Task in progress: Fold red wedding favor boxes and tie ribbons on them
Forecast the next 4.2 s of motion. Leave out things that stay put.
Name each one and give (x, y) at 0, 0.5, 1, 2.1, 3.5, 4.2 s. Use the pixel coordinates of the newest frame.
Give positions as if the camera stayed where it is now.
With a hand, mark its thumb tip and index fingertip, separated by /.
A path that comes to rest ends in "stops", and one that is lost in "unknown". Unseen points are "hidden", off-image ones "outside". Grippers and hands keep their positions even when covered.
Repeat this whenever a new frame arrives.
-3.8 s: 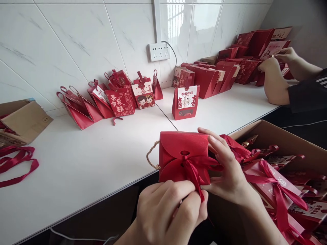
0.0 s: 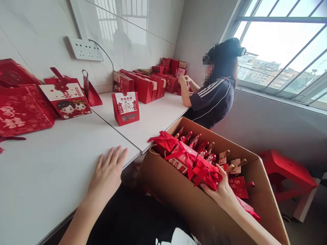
red favor box with white wedding couple flap and window: (126, 108) (126, 108) (126, 108) (17, 167) (24, 175) (24, 175)
left hand: (111, 168)/(126, 151) (123, 177)/(127, 153) (130, 185)/(127, 160) outside outside outside

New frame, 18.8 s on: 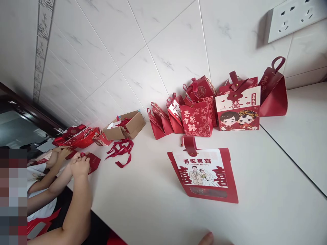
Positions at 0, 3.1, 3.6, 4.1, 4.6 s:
red favor box with white wedding couple flap and window: (204, 174) (204, 174) (205, 177) (196, 173) (197, 176)

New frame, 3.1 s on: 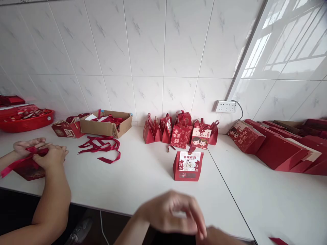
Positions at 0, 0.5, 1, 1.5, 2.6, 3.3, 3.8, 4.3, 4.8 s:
red favor box with white wedding couple flap and window: (188, 166) (188, 167) (180, 167) (180, 168) (183, 171) stops
left hand: (191, 206)/(185, 207) (191, 151)/(189, 145) (181, 150)/(179, 149) (181, 154)/(176, 155) (183, 156)/(178, 158) (182, 155)/(179, 156) (182, 155)/(181, 155) (182, 154)/(180, 155) (182, 155)/(183, 156)
right hand: (176, 222)/(177, 218) (194, 152)/(197, 143) (185, 149)/(184, 151) (185, 154)/(183, 156) (187, 158)/(185, 157) (187, 156)/(187, 158) (187, 156)/(186, 157) (187, 158)/(188, 152) (188, 158)/(186, 156)

